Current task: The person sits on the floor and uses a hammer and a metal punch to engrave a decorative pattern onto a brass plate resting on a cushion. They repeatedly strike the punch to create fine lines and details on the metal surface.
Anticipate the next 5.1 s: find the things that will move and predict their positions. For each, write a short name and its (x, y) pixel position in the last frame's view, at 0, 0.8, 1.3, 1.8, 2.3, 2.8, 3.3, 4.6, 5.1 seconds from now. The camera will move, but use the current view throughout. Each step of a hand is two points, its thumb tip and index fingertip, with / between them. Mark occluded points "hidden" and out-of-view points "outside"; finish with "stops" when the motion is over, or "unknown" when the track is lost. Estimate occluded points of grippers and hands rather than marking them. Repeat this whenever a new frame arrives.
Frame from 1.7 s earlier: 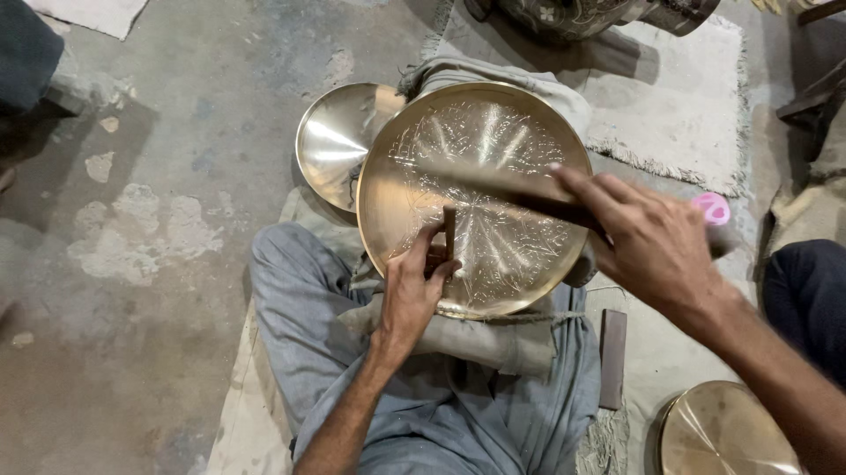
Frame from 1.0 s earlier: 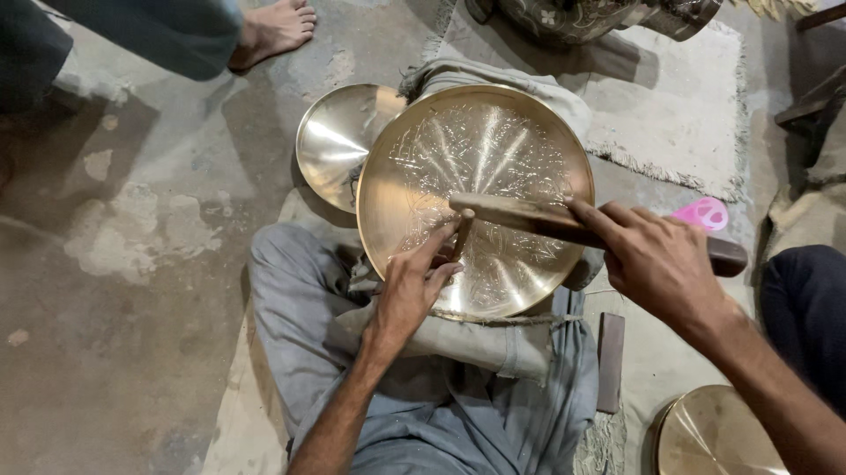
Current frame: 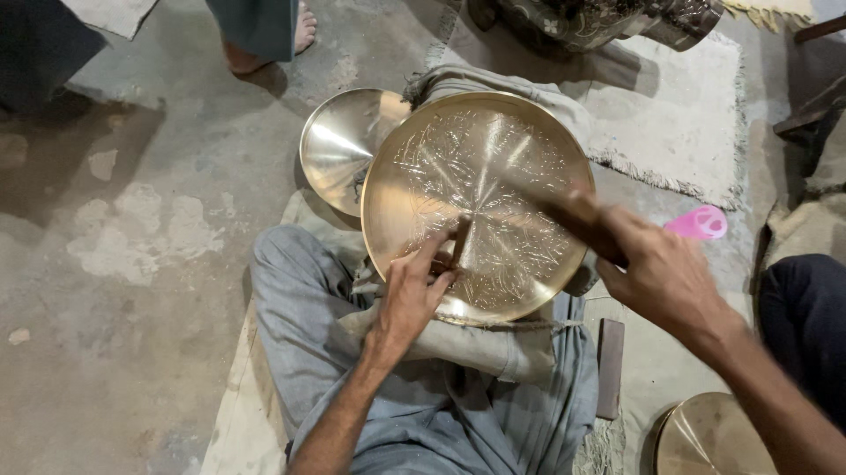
long wooden striking stick: (595, 231) (601, 263) (599, 257) (578, 223) (546, 221) (547, 221) (559, 208) (557, 193) (554, 193)
small metal punch: (460, 244) (481, 248) (417, 230) (385, 220) (424, 211) (433, 215) (435, 211) (422, 212) (414, 217)
left hand: (458, 270)/(454, 228) (470, 278)/(481, 232) (427, 249)/(422, 213) (406, 245)/(385, 205) (429, 240)/(423, 197) (429, 241)/(433, 195) (429, 240)/(434, 194) (417, 239)/(416, 197) (416, 241)/(404, 204)
right hand: (605, 257)/(589, 212) (601, 294)/(603, 236) (595, 288)/(612, 253) (572, 263)/(592, 226) (560, 258)/(558, 204) (566, 252)/(547, 195) (574, 238)/(559, 184) (577, 211)/(547, 168) (570, 203)/(530, 169)

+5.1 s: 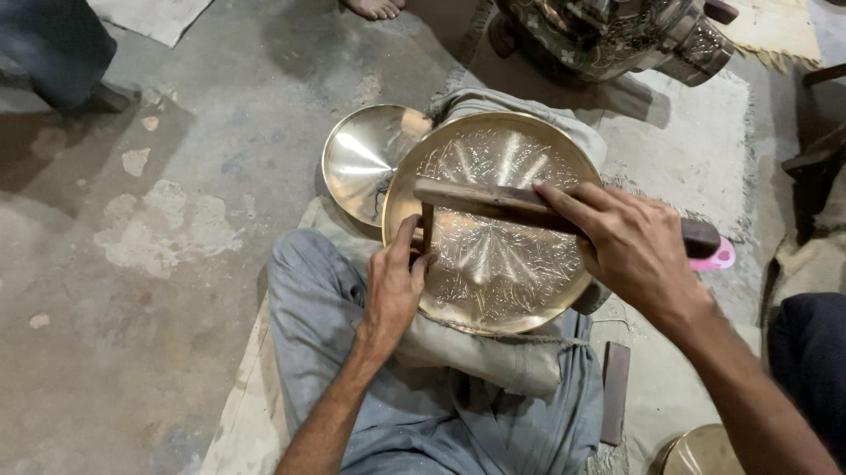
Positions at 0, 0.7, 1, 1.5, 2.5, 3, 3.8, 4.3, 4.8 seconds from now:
long wooden striking stick: (566, 214) (548, 196) (560, 213) (544, 200) (578, 205) (563, 197) (565, 204) (562, 213) (566, 225)
small metal punch: (427, 230) (422, 234) (420, 235) (416, 239) (442, 238) (438, 239) (435, 243) stops
left hand: (427, 253)/(419, 216) (428, 257)/(417, 222) (423, 260)/(412, 224) (429, 256)/(413, 227) (436, 265)/(436, 221) (435, 265)/(432, 225) (436, 271)/(434, 227) (437, 272)/(434, 233) (443, 276)/(435, 237)
right hand: (581, 224)/(543, 189) (578, 225)/(551, 173) (573, 218)/(530, 194) (571, 221)/(541, 177) (584, 245)/(579, 186) (575, 238)/(574, 175) (573, 237)/(569, 178) (580, 238)/(560, 185) (581, 237)/(550, 198)

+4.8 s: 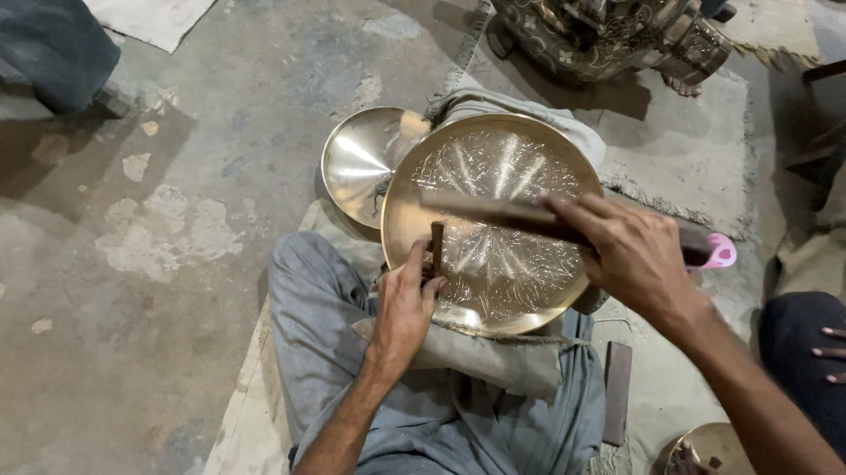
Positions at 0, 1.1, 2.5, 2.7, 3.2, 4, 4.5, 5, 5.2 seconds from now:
long wooden striking stick: (566, 224) (561, 227) (572, 235) (574, 234) (574, 217) (571, 216) (567, 216) (564, 201) (546, 191)
small metal punch: (436, 249) (432, 254) (442, 231) (441, 230) (446, 230) (437, 231) (433, 238) (427, 239) (426, 242)
left hand: (443, 277)/(435, 239) (441, 283)/(428, 249) (444, 255)/(444, 214) (443, 255)/(440, 210) (443, 255)/(441, 213) (435, 254)/(433, 216) (432, 260)/(427, 225) (438, 259)/(425, 230) (440, 262)/(423, 234)
right hand: (581, 236)/(550, 198) (572, 237)/(540, 200) (585, 268)/(556, 209) (593, 264)/(556, 207) (588, 240)/(555, 191) (585, 221)/(548, 191) (582, 227)/(541, 191) (577, 215)/(544, 186) (570, 211)/(538, 170)

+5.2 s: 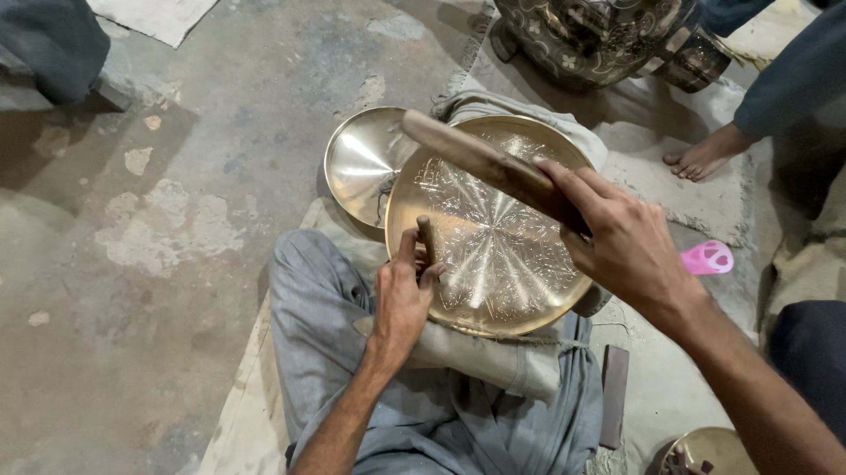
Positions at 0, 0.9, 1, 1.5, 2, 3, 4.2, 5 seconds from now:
long wooden striking stick: (549, 194) (566, 224) (567, 224) (577, 231) (573, 232) (582, 254) (582, 308) (601, 295)
small metal punch: (427, 243) (427, 249) (433, 245) (452, 244) (448, 246) (465, 240) (499, 264) (496, 261)
left hand: (440, 263)/(424, 234) (442, 270)/(423, 241) (443, 267)/(428, 229) (445, 273)/(451, 229) (446, 273)/(442, 232) (459, 264)/(468, 221) (468, 275)/(505, 251) (479, 279)/(505, 250)
right hand: (571, 214)/(541, 173) (575, 222)/(534, 198) (584, 234)/(547, 199) (591, 243)/(569, 198) (589, 245)/(559, 205) (594, 296)/(601, 236) (586, 340)/(602, 291) (591, 327)/(621, 283)

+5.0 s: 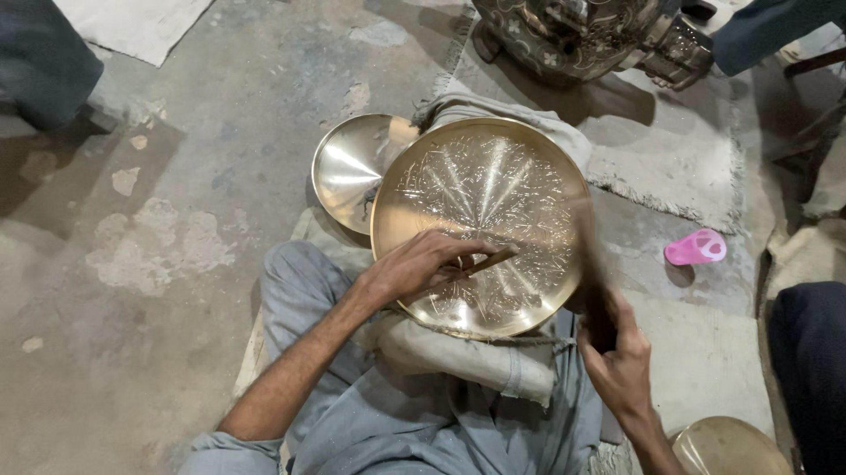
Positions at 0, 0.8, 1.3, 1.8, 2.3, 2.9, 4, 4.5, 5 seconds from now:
long wooden striking stick: (595, 290) (591, 282) (600, 263) (598, 261) (597, 260) (584, 265) (575, 253) (573, 237) (611, 253)
small metal punch: (489, 261) (482, 254) (479, 254) (477, 253) (472, 253) (468, 252) (443, 250) (439, 251) (426, 235)
left hand: (473, 281)/(498, 251) (464, 282)/(485, 243) (462, 281)/(478, 243) (462, 280)/(474, 239) (457, 283)/(470, 243) (455, 281)/(466, 239) (447, 278)/(437, 235) (440, 279)/(433, 237) (437, 259)/(424, 221)
right hand: (587, 322)/(614, 277) (591, 317)/(610, 275) (589, 302)/(610, 253) (584, 299)/(604, 248) (591, 291)/(608, 242) (599, 298)/(592, 246) (592, 273)/(565, 227) (581, 260)/(551, 219) (570, 304)/(583, 264)

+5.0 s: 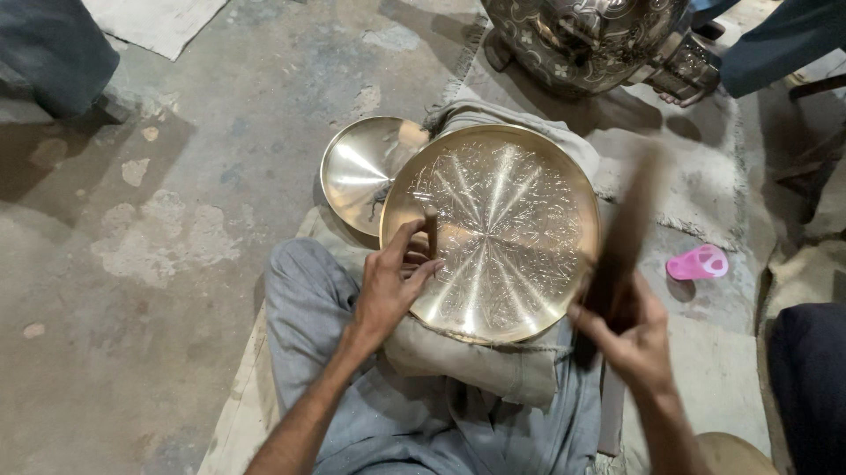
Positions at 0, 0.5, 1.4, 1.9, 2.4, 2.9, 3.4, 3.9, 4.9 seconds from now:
long wooden striking stick: (615, 264) (599, 268) (596, 277) (594, 275) (592, 269) (592, 277) (586, 268) (583, 232) (601, 251)
small metal punch: (431, 239) (473, 248) (484, 252) (476, 249) (468, 249) (457, 247) (444, 245) (443, 250) (459, 241)
left hand: (441, 263)/(430, 225) (459, 273)/(477, 238) (464, 279)/(483, 241) (461, 277)/(476, 235) (458, 276)/(468, 234) (455, 270)/(462, 234) (456, 266)/(440, 235) (450, 267)/(443, 234) (461, 269)/(456, 227)
right hand: (572, 313)/(586, 274) (578, 320)/(603, 270) (593, 304)/(606, 255) (590, 296)/(602, 250) (592, 290)/(595, 238) (605, 300)/(583, 253) (602, 289)/(571, 241) (585, 243)/(552, 212) (615, 268)/(579, 224)

